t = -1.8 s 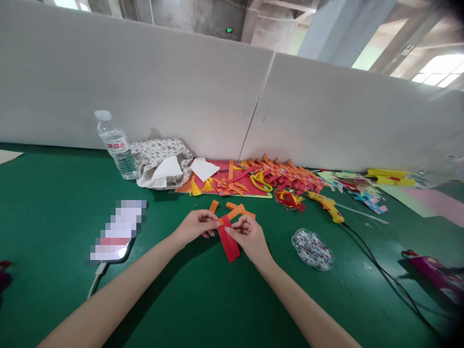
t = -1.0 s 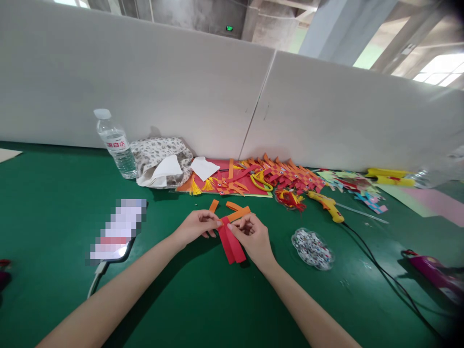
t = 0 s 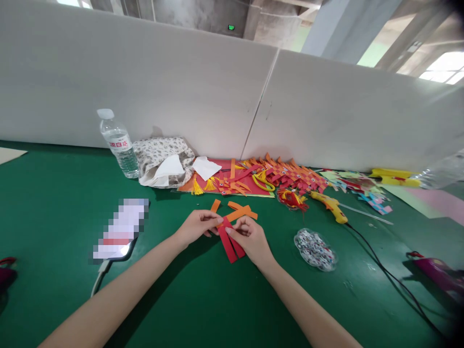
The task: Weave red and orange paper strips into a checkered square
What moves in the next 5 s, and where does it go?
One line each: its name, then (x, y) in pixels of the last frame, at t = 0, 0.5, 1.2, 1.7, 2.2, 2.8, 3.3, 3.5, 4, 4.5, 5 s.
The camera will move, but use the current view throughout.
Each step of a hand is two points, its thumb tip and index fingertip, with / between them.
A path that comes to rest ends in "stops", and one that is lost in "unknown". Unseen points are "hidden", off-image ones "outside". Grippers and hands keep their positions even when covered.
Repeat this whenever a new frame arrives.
woven red and orange paper strips: (231, 237) (232, 238) (231, 241) (232, 245) (228, 245) (220, 251) (204, 240) (206, 241) (224, 241) stops
red paper strip: hidden hidden hidden hidden hidden hidden (227, 220) (227, 221) (244, 217) (249, 209) (245, 211)
orange paper strip: (215, 208) (215, 208) (215, 208) (215, 208) (215, 208) (215, 208) (237, 209) (231, 208) stops
left hand: (224, 219)/(223, 223) (225, 221)/(224, 224) (225, 223)/(223, 226) (227, 229)/(227, 231) (227, 227)/(225, 229) (217, 230)/(215, 229) (200, 213)/(196, 219) (202, 215)/(201, 218) (221, 222)/(219, 224) stops
right hand: (228, 229)/(238, 230) (233, 224)/(249, 225) (227, 230)/(243, 227) (235, 223)/(250, 224) (248, 212)/(252, 211) (233, 227)/(225, 212) (233, 226)/(229, 216) (235, 225)/(230, 215) (243, 217)/(245, 212) (254, 210)/(257, 203) (250, 213)/(252, 204)

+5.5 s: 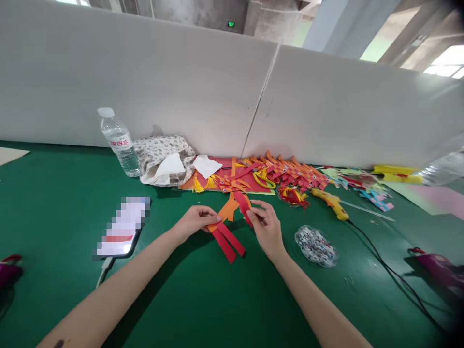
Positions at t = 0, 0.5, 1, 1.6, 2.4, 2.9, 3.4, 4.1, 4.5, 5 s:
woven red and orange paper strips: (225, 236) (225, 239) (225, 243) (225, 244) (225, 244) (224, 244) (228, 238) (230, 238) (231, 243) (233, 243)
red paper strip: (244, 208) (245, 209) (244, 208) (244, 209) (243, 208) (238, 211) (235, 220) (240, 236) (244, 242) (243, 244)
left hand: (224, 218)/(219, 220) (224, 219)/(220, 221) (225, 226)/(220, 226) stops
right hand: (249, 211)/(251, 203) (248, 211)/(251, 203) (248, 212)/(250, 203) (248, 212)/(250, 203) (248, 213)/(250, 204) (245, 216)/(244, 207) (239, 220)/(242, 201) (233, 227)/(236, 206) (231, 227)/(238, 204) (230, 231)/(235, 204)

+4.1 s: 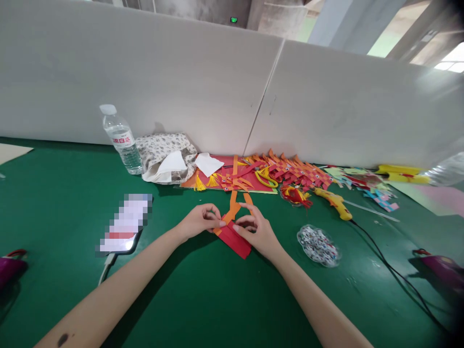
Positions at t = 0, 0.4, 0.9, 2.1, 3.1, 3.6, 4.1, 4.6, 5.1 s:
woven red and orange paper strips: (232, 237) (232, 241) (234, 242) (233, 238) (231, 239) (230, 246) (232, 246) (232, 250) (232, 250)
red paper strip: (241, 235) (245, 241) (245, 243) (239, 242) (238, 245) (238, 250) (241, 251) stops
left hand: (227, 224)/(218, 220) (228, 226)/(222, 221) (228, 225)/(225, 225) (229, 222)/(228, 216) (227, 219)/(226, 220) (229, 226)/(226, 226) (229, 226)/(225, 226) stops

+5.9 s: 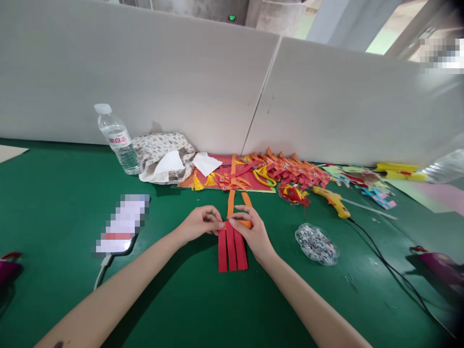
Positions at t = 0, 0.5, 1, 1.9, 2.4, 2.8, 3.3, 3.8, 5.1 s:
woven red and orange paper strips: (232, 246) (233, 246) (233, 244) (232, 239) (231, 236) (231, 237) (232, 244) (231, 248) (231, 236)
red paper strip: (241, 248) (242, 249) (242, 247) (240, 241) (241, 238) (239, 239) (241, 245) (241, 248) (238, 234)
left hand: (228, 226)/(219, 222) (228, 226)/(219, 223) (227, 225)/(219, 222) (225, 220)/(221, 220) (224, 218)/(220, 218) (224, 218)/(220, 218) (226, 227)/(222, 224) (227, 229)/(224, 227) (224, 217)/(223, 220)
right hand: (232, 219)/(236, 209) (231, 220)/(237, 209) (230, 220)/(237, 211) (233, 224)/(241, 205) (234, 220)/(242, 201) (233, 221)/(242, 201) (232, 221)/(242, 200) (232, 221)/(240, 202) (228, 229)/(233, 207)

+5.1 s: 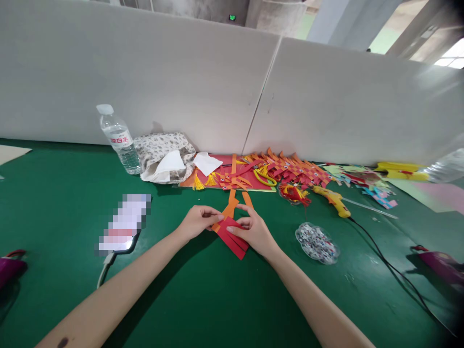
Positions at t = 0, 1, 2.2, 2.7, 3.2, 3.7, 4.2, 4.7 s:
woven red and orange paper strips: (231, 235) (229, 232) (232, 240) (231, 238) (229, 228) (229, 227) stops
red paper strip: (239, 233) (236, 229) (241, 237) (239, 235) (237, 222) (237, 220) stops
left hand: (224, 216)/(223, 219) (223, 215)/(222, 217) (225, 221)/(224, 222) (225, 218)/(224, 220) (222, 211)/(220, 212) stops
right hand: (228, 228)/(234, 206) (231, 227)/(236, 206) (229, 227)/(237, 209) (230, 226)/(236, 210) (231, 224)/(237, 209) (231, 220)/(235, 209) (259, 203)/(267, 194) (256, 209)/(253, 199)

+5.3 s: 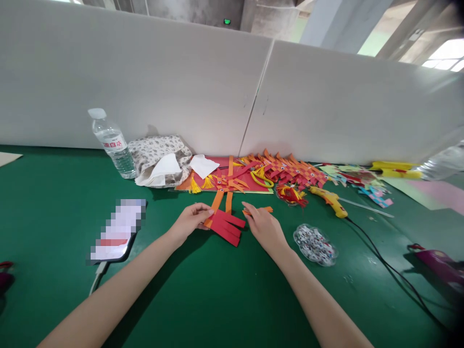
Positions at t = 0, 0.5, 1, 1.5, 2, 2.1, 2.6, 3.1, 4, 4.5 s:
woven red and orange paper strips: (225, 225) (225, 225) (220, 209) (225, 218) (228, 221) (228, 222) (222, 227) (219, 229) (222, 233) (222, 227)
red paper strip: (232, 219) (233, 219) (224, 202) (228, 210) (231, 213) (231, 215) (225, 221) (221, 224) (224, 225) (224, 220)
orange paper strip: (258, 211) (253, 206) (245, 210) (235, 209) (237, 207) (236, 208) (251, 204) (228, 200) (267, 202) (267, 202)
orange paper strip: (228, 203) (228, 203) (228, 203) (228, 203) (228, 203) (228, 203) (228, 203) (228, 203) (228, 203) (247, 202)
left hand: (216, 211)/(212, 213) (215, 210)/(211, 212) (207, 202)/(204, 204) (214, 209)/(209, 210) (219, 221)/(211, 214) (219, 220)/(211, 216) (210, 225)/(205, 219) (208, 238)/(215, 225) (205, 238)/(214, 236) (204, 240)/(216, 219)
right hand: (247, 215)/(242, 204) (250, 211)/(252, 206) (243, 215)/(248, 209) (238, 217)/(245, 206) (240, 217)/(247, 207) (241, 217)/(247, 207) (247, 215)/(249, 204) (226, 232)/(220, 212) (236, 232)/(220, 218) (246, 214)/(244, 202)

